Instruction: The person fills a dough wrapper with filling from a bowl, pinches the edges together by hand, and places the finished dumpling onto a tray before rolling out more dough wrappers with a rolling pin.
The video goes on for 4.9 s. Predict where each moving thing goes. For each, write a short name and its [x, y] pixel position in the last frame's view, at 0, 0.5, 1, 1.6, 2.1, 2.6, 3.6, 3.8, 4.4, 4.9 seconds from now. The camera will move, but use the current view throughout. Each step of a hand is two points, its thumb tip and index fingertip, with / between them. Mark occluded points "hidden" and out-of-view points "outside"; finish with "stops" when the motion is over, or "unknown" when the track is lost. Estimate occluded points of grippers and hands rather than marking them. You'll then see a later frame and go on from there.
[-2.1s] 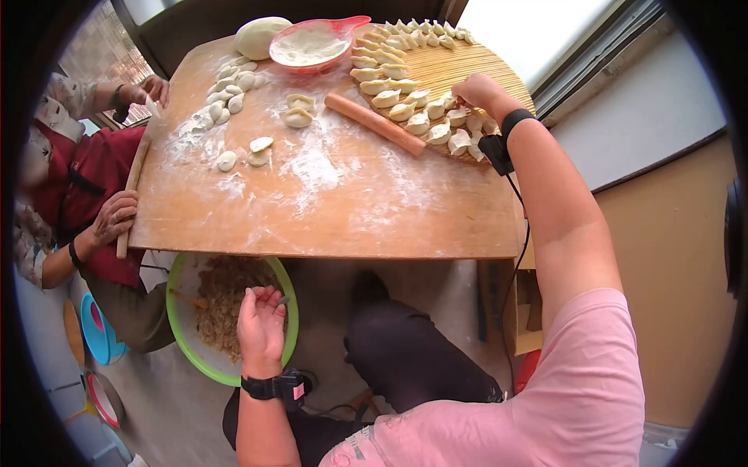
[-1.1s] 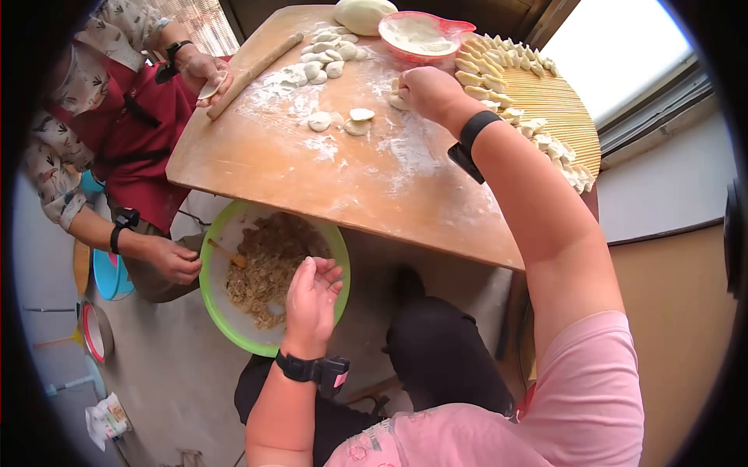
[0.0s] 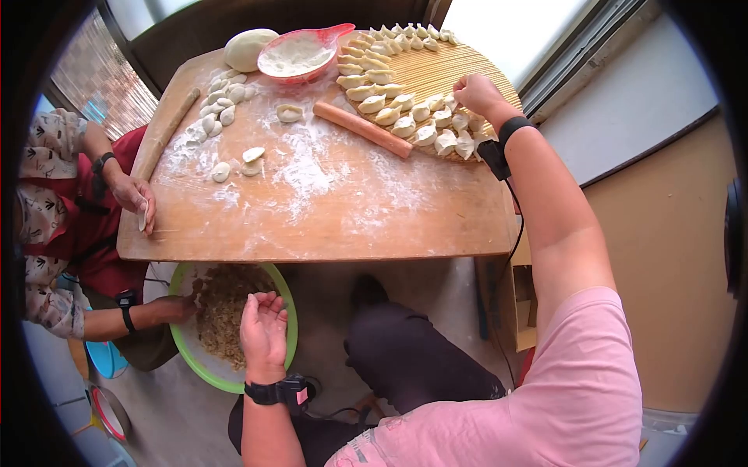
folded white dumpling: [458, 98] [440, 103] [440, 103] [440, 103] hidden hidden hidden hidden hidden hidden
folded white dumpling: [290, 113] [290, 113] [292, 110] [444, 69] [473, 102] [473, 106] [476, 120] hidden hidden hidden
round dough wrapper: [252, 154] [252, 154] [252, 154] [252, 154] [252, 154] [252, 154] [252, 154] [252, 154] [247, 173] [242, 192]
left hand: [248, 295]/[260, 298] [249, 296]/[261, 298] [237, 299]/[248, 298] [248, 298]/[260, 300] [254, 293]/[266, 296] [255, 293]/[266, 296] [253, 295]/[266, 298] [254, 299]/[265, 300] [231, 310]/[242, 310] [235, 316]/[246, 316]
right hand: [458, 95]/[458, 96] [419, 76]/[422, 73] [287, 103]/[292, 103] [445, 60]/[449, 61] [467, 94]/[468, 93] [468, 96]/[471, 97] [474, 82]/[475, 84] [421, 106]/[419, 107] [264, 156]/[262, 150] [242, 187]/[243, 177]

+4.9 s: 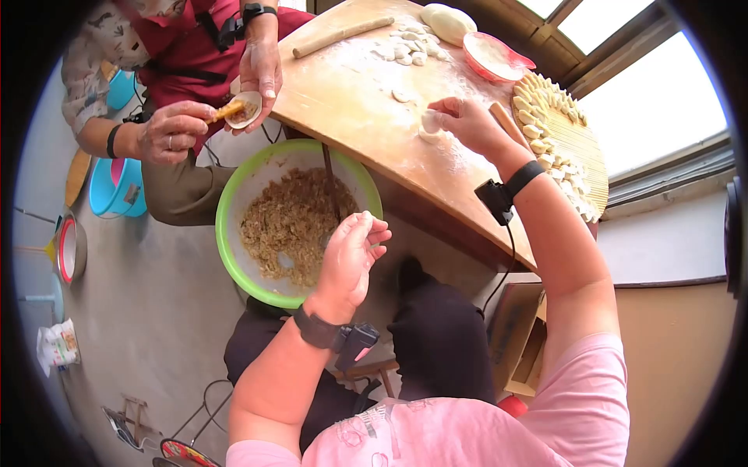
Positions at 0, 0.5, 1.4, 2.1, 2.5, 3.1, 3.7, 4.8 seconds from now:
smooth reddish wooden rolling pin: [508, 126] [508, 126] [508, 126] [508, 126] [508, 126] [493, 132] [503, 190] [487, 172]
round dough wrapper: [431, 121] [457, 149] [426, 139] [426, 139] [426, 139] [426, 139] [426, 139] [457, 139]
round dough wrapper: [402, 95] [402, 95] [440, 109] [463, 164] [446, 134] [435, 120] stops
left hand: [363, 215]/[374, 221] [357, 213]/[369, 218] [362, 205]/[371, 210] [363, 215]/[372, 222] [367, 222]/[378, 228] [367, 214]/[378, 220] [396, 210]/[394, 206] [458, 151]/[454, 151]
right hand: [433, 118]/[430, 112] [456, 148]/[454, 141] [439, 107]/[440, 100] [478, 198]/[495, 159] [436, 142]/[459, 114] [489, 128]/[483, 123] [481, 189]/[470, 172] [470, 146]/[467, 120]

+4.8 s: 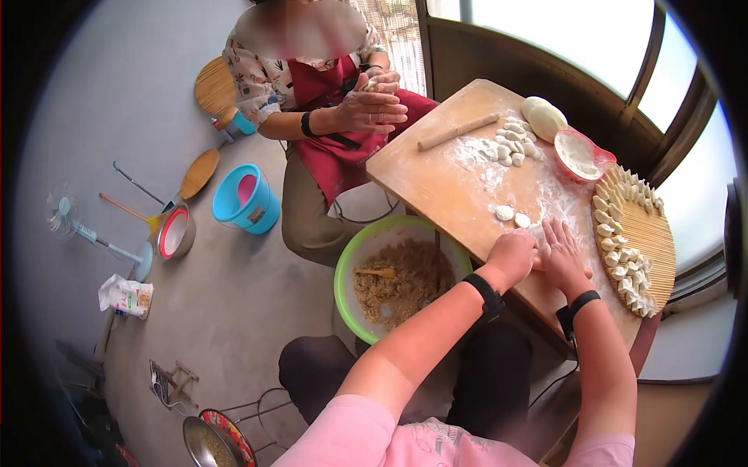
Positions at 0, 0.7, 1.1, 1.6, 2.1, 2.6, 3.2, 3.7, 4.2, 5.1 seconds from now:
smooth reddish wooden rolling pin: [559, 267] [554, 258] [559, 272] [559, 281] [568, 288] [567, 285] [562, 284] stops
round dough wrapper: [535, 239] [534, 239] [532, 248] [527, 262] [538, 244] [543, 263] [538, 264] stops
left hand: [534, 250]/[532, 249] [531, 244]/[527, 245] [530, 248]/[529, 247] [528, 247]/[527, 244] [539, 235]/[534, 234] [544, 252]/[542, 247] [539, 255]/[535, 254] stops
right hand: [546, 245]/[548, 222] [540, 234]/[542, 218] [539, 251]/[541, 229] [543, 261]/[548, 236] [556, 275]/[561, 250] [556, 269]/[556, 248] [553, 264]/[554, 241] [552, 268]/[555, 244] stops

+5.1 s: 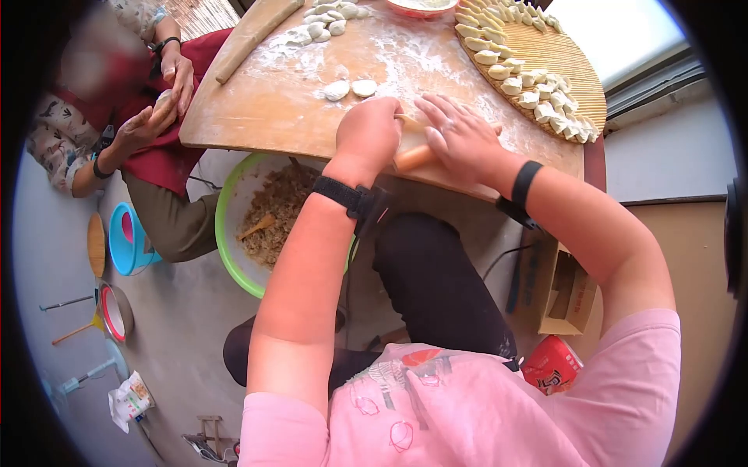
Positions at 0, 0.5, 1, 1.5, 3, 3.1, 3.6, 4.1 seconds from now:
round dough wrapper: [409, 132] [373, 127] [274, 109] stops
round dough wrapper: [365, 88] [365, 88] [399, 127] [408, 131] [411, 134] stops
left hand: [398, 115]/[396, 113] [361, 111]/[357, 109] [393, 125]/[400, 127] [403, 120]/[397, 116] [398, 120]/[394, 118] [398, 121]/[396, 120] stops
right hand: [432, 129]/[424, 100] [427, 129]/[420, 99] [423, 111]/[418, 85] [427, 129]/[422, 98] [432, 141]/[421, 114] [428, 132]/[417, 112] [427, 128]/[419, 102] [429, 125]/[422, 100]

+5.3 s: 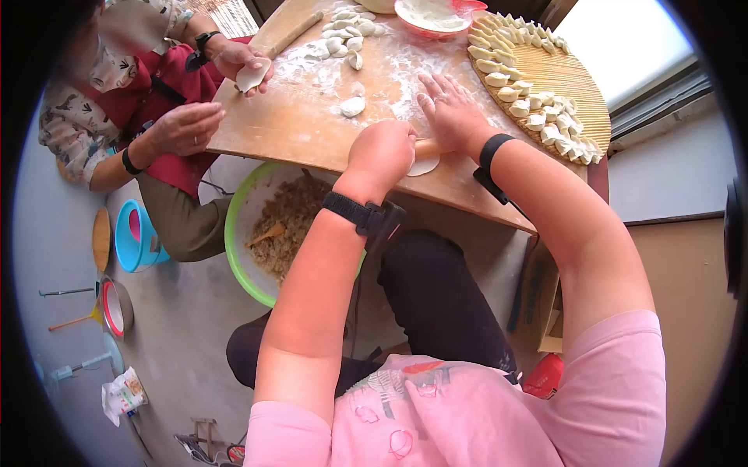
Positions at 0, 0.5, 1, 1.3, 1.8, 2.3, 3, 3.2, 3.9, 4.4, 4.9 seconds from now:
smooth reddish wooden rolling pin: [450, 144] [448, 144] [447, 144] [454, 175] [458, 158] [456, 170] [447, 153] [448, 151] [453, 171] [450, 162] [450, 154]
round dough wrapper: [422, 161] [420, 150] [419, 152] [389, 153] [343, 134] stops
round dough wrapper: [352, 106] [352, 106] [352, 106] [352, 106] [388, 131] [424, 158] [420, 164] [422, 165] [423, 154] [422, 151] [422, 162]
left hand: [411, 140]/[407, 141] [410, 141]/[411, 141] [409, 143]/[405, 144] [376, 134]/[371, 133] [420, 146]/[424, 147] [416, 142]/[414, 141] [413, 147]/[411, 146] [415, 145]/[411, 141] [416, 139]/[410, 138] [416, 146]/[413, 143] [413, 146]/[409, 146]
right hand: [429, 113]/[419, 89] [427, 120]/[421, 101] [422, 123]/[415, 96] [447, 158]/[439, 127] [437, 133]/[432, 108] [442, 149]/[437, 120] [426, 121]/[422, 94] [425, 127]/[420, 99] [436, 152]/[428, 121] [432, 142]/[423, 119] [428, 126]/[419, 106]

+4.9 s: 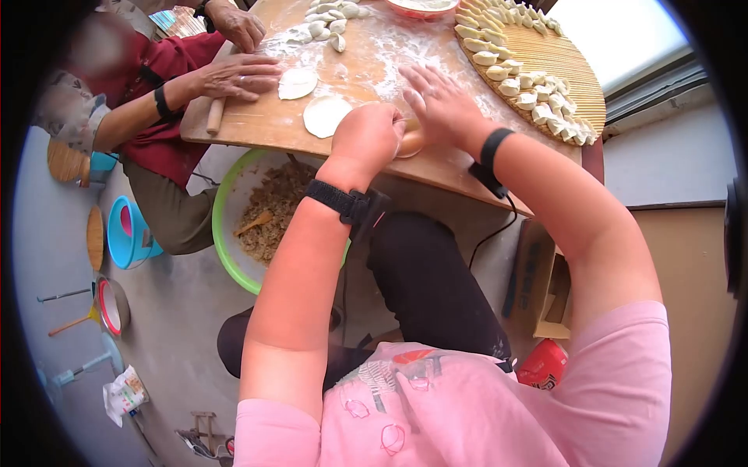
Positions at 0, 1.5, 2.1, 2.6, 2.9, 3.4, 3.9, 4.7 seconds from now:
smooth reddish wooden rolling pin: [437, 134] [439, 128] [440, 136] [459, 118] [456, 80] [463, 79] stops
round dough wrapper: [407, 141] [409, 139] [412, 143] [395, 108] [379, 91] [270, 222] [224, 266] [213, 276]
metal spoon: hidden hidden hidden hidden hidden [308, 259] [304, 232] [296, 263]
left hand: [396, 125]/[392, 125] [402, 123]/[398, 119] [402, 128]/[398, 121] [383, 99]/[375, 97] [365, 88]/[373, 76] [256, 216]/[263, 200] [215, 262]/[218, 249] [203, 272]/[209, 260]
right hand: [413, 105]/[404, 85] [414, 96]/[406, 76] [412, 104]/[409, 73] [474, 126]/[475, 114] [447, 81]/[448, 64] [292, 212]/[297, 211] [315, 221]/[314, 218] [312, 261]/[300, 258]

